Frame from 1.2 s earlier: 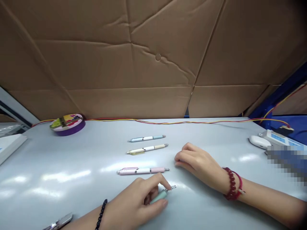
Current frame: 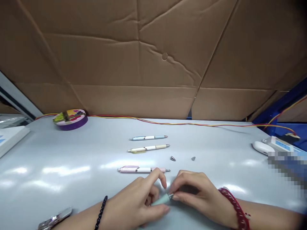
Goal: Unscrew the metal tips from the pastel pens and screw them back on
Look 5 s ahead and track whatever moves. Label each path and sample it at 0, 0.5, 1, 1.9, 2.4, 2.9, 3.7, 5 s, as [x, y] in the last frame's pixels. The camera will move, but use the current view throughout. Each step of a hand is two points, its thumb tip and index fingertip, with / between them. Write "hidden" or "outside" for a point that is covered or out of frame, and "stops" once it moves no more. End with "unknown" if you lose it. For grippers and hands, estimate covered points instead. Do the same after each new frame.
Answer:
mint green pen: [153, 204] [160, 196] [138, 178] [143, 172] stops
pale yellow pen: [149, 148] [149, 148] [149, 148] [148, 149] [169, 188] [152, 214] [166, 203] [164, 196]
metal pen tip: [173, 158] [173, 158] [179, 160] stops
metal pen tip: [168, 146] [168, 146] [168, 146] [184, 161] [201, 177] [179, 202] [179, 200] [180, 190]
left hand: [167, 208]/[166, 193] [161, 196]/[167, 200] [159, 183]/[158, 191] [160, 191]/[160, 196] [175, 229]/outside [172, 218]/[166, 216] [171, 201]/[168, 219] [171, 193]/[172, 196]
right hand: [173, 197]/[171, 196] [176, 162]/[172, 158] [182, 160]/[179, 162] [167, 146]/[165, 143] [201, 173]/[198, 182] [179, 204]/[181, 209] [179, 198]/[186, 208] [179, 188]/[183, 200]

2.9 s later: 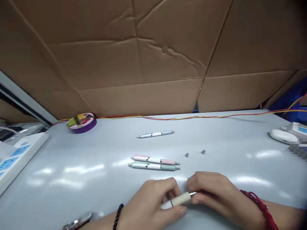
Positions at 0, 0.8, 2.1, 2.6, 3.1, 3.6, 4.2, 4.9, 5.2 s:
pale yellow pen: [167, 205] [179, 195] [177, 188] [173, 183] [185, 206] [163, 202] [154, 170] stops
light blue pen: [156, 134] [156, 134] [156, 134] [156, 134] [156, 134] [156, 134] [154, 134] [193, 186] [180, 196]
metal pen tip: [193, 194] [192, 192] [193, 183] [193, 172] hidden hidden [199, 164] stops
left hand: [187, 209]/[181, 207] [184, 193]/[182, 210] [183, 186]/[185, 189] [181, 183]/[188, 178] [184, 207]/[192, 200] [169, 212]/[182, 200] [168, 174]/[168, 176] unknown
right hand: [193, 196]/[195, 200] [192, 190]/[201, 200] [192, 181]/[196, 192] [191, 175]/[186, 177] [196, 161]/[215, 173] [196, 157]/[210, 163] [171, 129]/[168, 124] [205, 156]/[208, 173] [199, 183]/[216, 200]

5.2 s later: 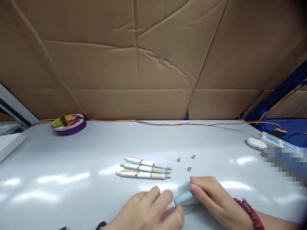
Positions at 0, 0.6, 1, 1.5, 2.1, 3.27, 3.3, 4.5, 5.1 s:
light blue pen: [170, 203] [173, 208] [160, 209] [165, 202] [162, 210] [177, 211] [178, 211] [181, 221] [162, 193]
metal pen tip: hidden [191, 201] [190, 196] [191, 190] [194, 195] [204, 173] [203, 174] [192, 181] [192, 181]
left hand: [168, 212]/[174, 210] [167, 218]/[174, 223] [165, 212]/[169, 209] [170, 205]/[176, 198] [172, 219]/[186, 203] [169, 213]/[188, 204] [169, 214]/[189, 205] [179, 223]/[178, 216] [164, 191]/[171, 193]
right hand: [189, 186]/[204, 203] [191, 196]/[206, 210] [191, 203]/[188, 201] [191, 192]/[186, 191] [192, 198]/[187, 196] [206, 175]/[203, 180] [203, 174]/[204, 183] [209, 225]/[199, 220] [188, 188]/[184, 195]

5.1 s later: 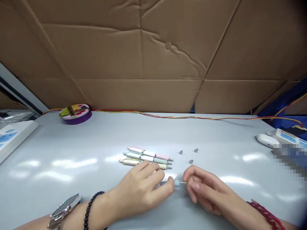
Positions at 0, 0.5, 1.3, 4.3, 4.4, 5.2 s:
light blue pen: [162, 181] [152, 175] [154, 175] [153, 229] [153, 228] [154, 220]
metal pen tip: [196, 151] [196, 151] [196, 150] outside outside [187, 223]
left hand: [164, 180]/[170, 183] [159, 176]/[165, 177] [151, 159]/[156, 158] outside outside [156, 224]/[160, 227]
right hand: [188, 179]/[183, 185] [186, 176]/[188, 188] [198, 151]/[193, 150] outside outside [188, 226]/[185, 228]

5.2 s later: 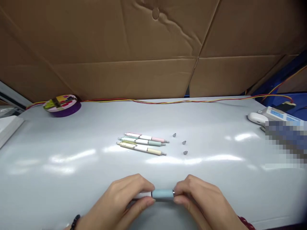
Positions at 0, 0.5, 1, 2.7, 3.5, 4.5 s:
pale yellow pen: [141, 148] [141, 148] [139, 155] [147, 192] [147, 190] [149, 188]
light blue pen: [145, 194] [143, 166] stops
metal pen tip: [175, 194] [165, 168] [170, 171] stops
metal pen tip: [186, 153] hidden hidden [185, 197] [187, 197] [184, 192]
left hand: [149, 198]/[153, 199] [140, 167]/[148, 162] [135, 154]/[134, 157] [149, 197]/[144, 187] [152, 194]/[145, 189] [153, 192]/[145, 189]
right hand: [177, 197]/[175, 198] [189, 168]/[183, 150] [192, 171]/[179, 167] [191, 201]/[183, 196] [187, 200]/[183, 195] [185, 197]/[182, 197]

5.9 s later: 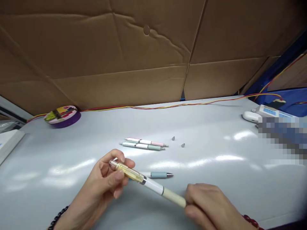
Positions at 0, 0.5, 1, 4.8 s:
mint green pen: [142, 146] [142, 146] [142, 146] [150, 194]
pale yellow pen: [151, 184] [75, 168] [95, 148] [139, 164]
metal pen tip: hidden [106, 196] [125, 164] [162, 167]
left hand: [129, 173]/[128, 168] [43, 126]/[38, 146] [54, 131]/[63, 141] [155, 201]/[143, 198]

